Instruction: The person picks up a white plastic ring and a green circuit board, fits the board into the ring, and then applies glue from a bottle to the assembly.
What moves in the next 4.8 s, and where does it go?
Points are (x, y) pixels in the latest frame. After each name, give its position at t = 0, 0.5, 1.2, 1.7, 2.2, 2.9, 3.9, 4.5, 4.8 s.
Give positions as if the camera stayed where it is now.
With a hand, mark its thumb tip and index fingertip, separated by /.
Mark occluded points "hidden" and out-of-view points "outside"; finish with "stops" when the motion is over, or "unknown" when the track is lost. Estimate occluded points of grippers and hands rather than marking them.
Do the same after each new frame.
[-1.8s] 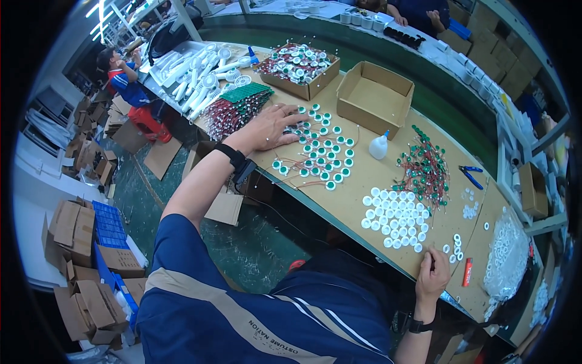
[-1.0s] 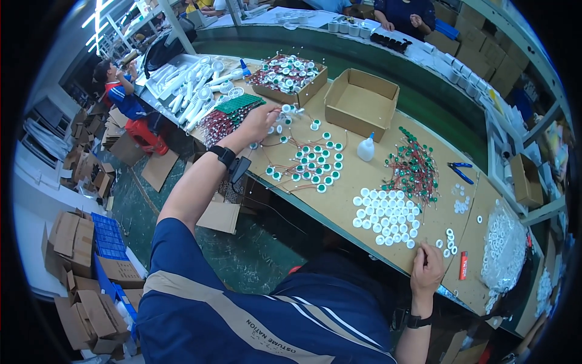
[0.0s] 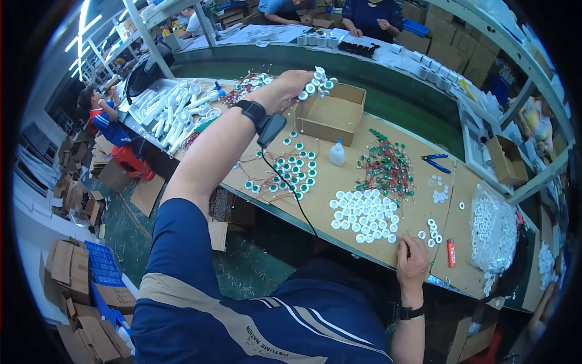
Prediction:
first bunch of wired white-and-green ring assemblies: (316, 85) (332, 112) stops
white ring assembly with green board and wire: hidden (330, 146) (327, 146) (323, 132) hidden hidden hidden hidden hidden
left hand: (314, 75)/(320, 83) (315, 89)/(313, 96) (320, 148)/(316, 144) (310, 136)/(307, 135) (301, 91)/(295, 90) (297, 135)/(292, 124) (244, 144)/(244, 147) (242, 162)/(244, 154) (247, 157)/(248, 150)

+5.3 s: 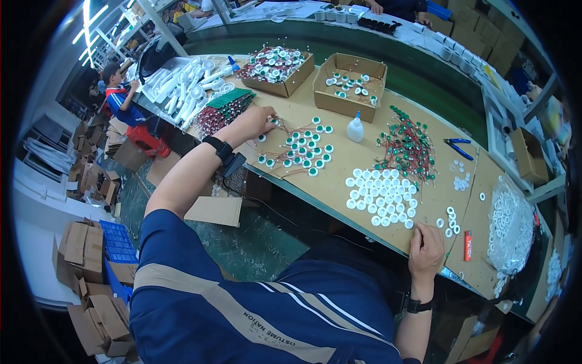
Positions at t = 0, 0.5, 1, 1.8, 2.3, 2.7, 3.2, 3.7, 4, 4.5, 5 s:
second bunch of wired white-and-green ring assemblies: (306, 148) (306, 148) (306, 148) (306, 148) (306, 148) (306, 148) (306, 148) (306, 148) (306, 147) (317, 143) (319, 142)
white ring assembly with green board and wire: (272, 119) (270, 119) (316, 72) hidden hidden hidden hidden hidden hidden hidden hidden
left hand: (274, 127)/(271, 118) (273, 123)/(268, 118) (316, 51)/(312, 59) (263, 84)/(259, 75) (247, 131)/(246, 118) (246, 134)/(245, 121) (246, 142)/(250, 128) (271, 182)/(268, 141) (292, 179)/(285, 133) (306, 164)/(305, 118) (302, 158)/(310, 132)

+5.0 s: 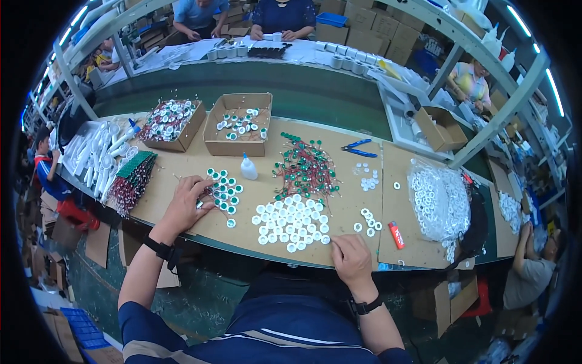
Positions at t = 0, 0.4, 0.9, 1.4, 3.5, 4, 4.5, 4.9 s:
second bunch of wired white-and-green ring assemblies: (221, 189) (224, 194) (205, 182) (196, 141) (243, 126) stops
small bunch of wired ring assemblies: hidden hidden (231, 208) (231, 208) (231, 208) (228, 203) (228, 195) (221, 188)
left hand: (212, 208)/(212, 181) (209, 201)/(211, 187) (193, 178)/(194, 178) (182, 138)/(189, 144) (227, 203)/(238, 184) (226, 204)/(234, 197) (217, 197)/(224, 190) (211, 187)/(217, 179)

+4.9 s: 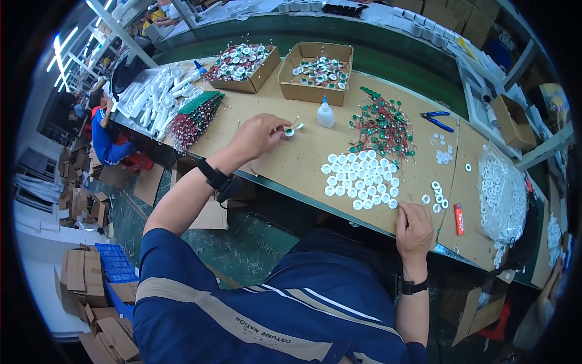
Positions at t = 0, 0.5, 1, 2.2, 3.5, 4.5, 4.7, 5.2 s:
small bunch of wired ring assemblies: (293, 130) (314, 55) hidden hidden hidden hidden hidden hidden
row of three wired ring assemblies: (244, 139) (244, 139) (244, 139) (243, 172) (300, 63) hidden hidden hidden
left hand: (280, 130)/(287, 122) (289, 63)/(289, 55) (230, 141)/(245, 124) (247, 173)/(240, 171) (296, 54)/(295, 52) outside outside (349, 359)/(386, 359)

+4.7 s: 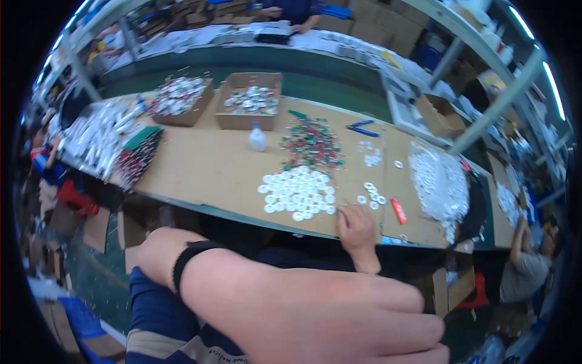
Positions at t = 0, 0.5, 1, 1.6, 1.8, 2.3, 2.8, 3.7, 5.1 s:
left hand: outside/(418, 361) (330, 338)/(364, 327) (246, 182)/(256, 171) (240, 178)/(248, 173) (233, 176)/(242, 172) (238, 179)/(244, 175) (234, 177)/(239, 173) (232, 167)/(238, 168) (234, 176)/(239, 176)

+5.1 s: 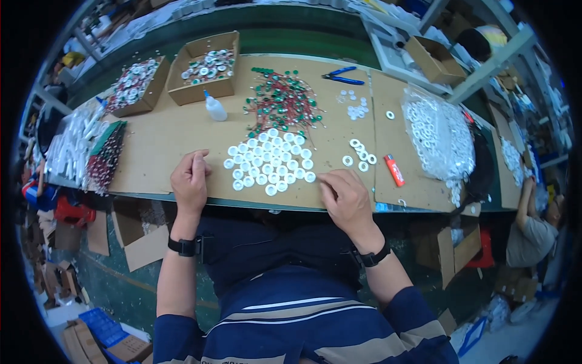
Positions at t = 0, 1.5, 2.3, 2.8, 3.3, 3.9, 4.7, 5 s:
small green circuit board with wire: hidden (317, 132) (339, 115) (352, 133) (279, 178) (202, 181) (221, 177) (222, 178)
left hand: (199, 154)/(206, 152) (209, 156)/(214, 154) (209, 155)/(214, 151) (208, 153)/(214, 149) (263, 189)/(274, 179) (202, 186)/(211, 172) (217, 184)/(223, 169) (219, 184)/(223, 171)
right hand: (326, 185)/(324, 177) (324, 145)/(321, 129) (350, 120)/(345, 117) (363, 134)/(359, 129) (314, 187)/(306, 175) (276, 199)/(270, 192) (270, 196)/(262, 176) (254, 194)/(244, 181)

